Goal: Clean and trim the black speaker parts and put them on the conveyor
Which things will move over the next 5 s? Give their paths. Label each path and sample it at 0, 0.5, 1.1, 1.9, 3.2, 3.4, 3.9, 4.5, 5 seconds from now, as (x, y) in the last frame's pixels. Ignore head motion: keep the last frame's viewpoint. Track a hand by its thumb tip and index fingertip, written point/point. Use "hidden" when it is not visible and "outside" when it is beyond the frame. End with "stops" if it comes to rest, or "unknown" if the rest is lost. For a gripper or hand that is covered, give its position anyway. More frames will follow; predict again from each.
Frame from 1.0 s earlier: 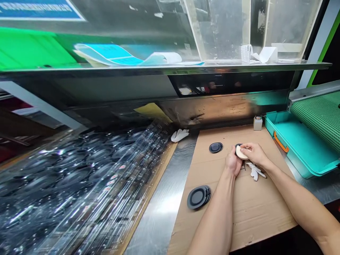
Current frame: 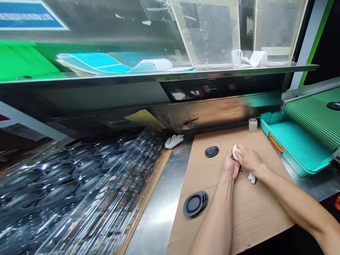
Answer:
black round speaker part: (234, 157) (234, 157) (230, 152) (240, 156) (235, 155) (240, 156) (242, 159) stops
cream half-round sponge: (235, 152) (235, 154) (249, 148) stops
white cloth-wrapped trimming blade: (252, 177) (252, 177) (250, 167) (241, 150) (243, 150) hidden hidden hidden hidden
left hand: (230, 149)/(238, 146) (230, 149)/(237, 146) (222, 150)/(230, 145) (236, 149)/(241, 148) (226, 149)/(240, 150) (232, 147)/(244, 153) (235, 147)/(246, 157) stops
right hand: (237, 150)/(239, 147) (238, 150)/(240, 151) (247, 158)/(253, 156) (243, 154)/(241, 153) (242, 147)/(241, 150) (242, 150)/(240, 152) (243, 153)/(243, 157) (242, 151)/(241, 155) (244, 152)/(244, 156)

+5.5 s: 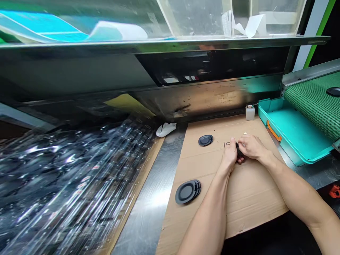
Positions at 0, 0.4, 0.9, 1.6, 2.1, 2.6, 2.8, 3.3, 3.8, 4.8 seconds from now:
black round speaker part: (239, 151) (237, 149) (237, 148) (228, 145) (238, 148) (237, 148) (236, 147) (229, 139) (231, 139) (235, 153)
cream half-round sponge: hidden hidden hidden hidden hidden hidden (244, 139) (248, 140) (245, 132) (247, 132)
white cloth-wrapped trimming blade: hidden (239, 136) (238, 139) (244, 138) hidden hidden hidden (255, 157) stops
left hand: (234, 138)/(244, 150) (230, 139)/(243, 146) (230, 139)/(241, 146) (226, 142)/(237, 140) (231, 139)/(242, 144) (230, 139)/(241, 144) (228, 139)/(242, 144) (241, 139)/(223, 129) (243, 141)/(225, 128) (249, 155)/(223, 135)
right hand: (240, 144)/(241, 149) (240, 136)/(238, 138) (238, 140)/(237, 145) (245, 135)/(244, 138) (238, 140)/(238, 145) (235, 142)/(232, 142) (238, 139)/(236, 133) (244, 134)/(247, 137) (245, 136)/(245, 131) (247, 136)/(247, 132)

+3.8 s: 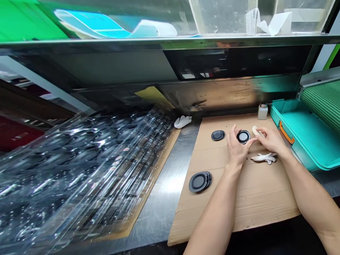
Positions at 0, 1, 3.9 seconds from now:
black round speaker part: (243, 137) (247, 150) hidden
left hand: (254, 139)/(238, 126) (261, 154)/(237, 132) (264, 238)/(259, 218)
right hand: (256, 135)/(255, 130) (257, 136)/(257, 131) outside

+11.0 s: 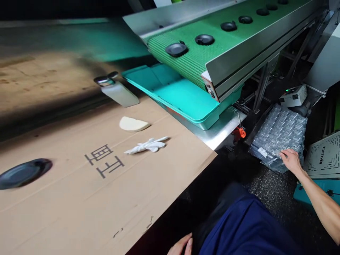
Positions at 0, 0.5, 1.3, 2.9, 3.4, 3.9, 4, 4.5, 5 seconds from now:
clear plastic blister tray: (280, 137) (280, 135) (277, 138) (275, 138) (297, 115) (337, 71) (247, 94) hidden hidden
right hand: (278, 154)/(277, 154) (283, 152)/(282, 151) (279, 174)/(277, 170) (297, 156)/(295, 154) unknown

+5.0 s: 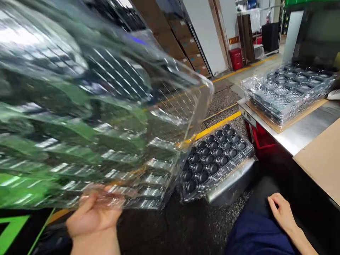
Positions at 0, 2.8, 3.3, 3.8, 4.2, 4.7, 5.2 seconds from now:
right hand: (270, 201)/(268, 206) outside unknown

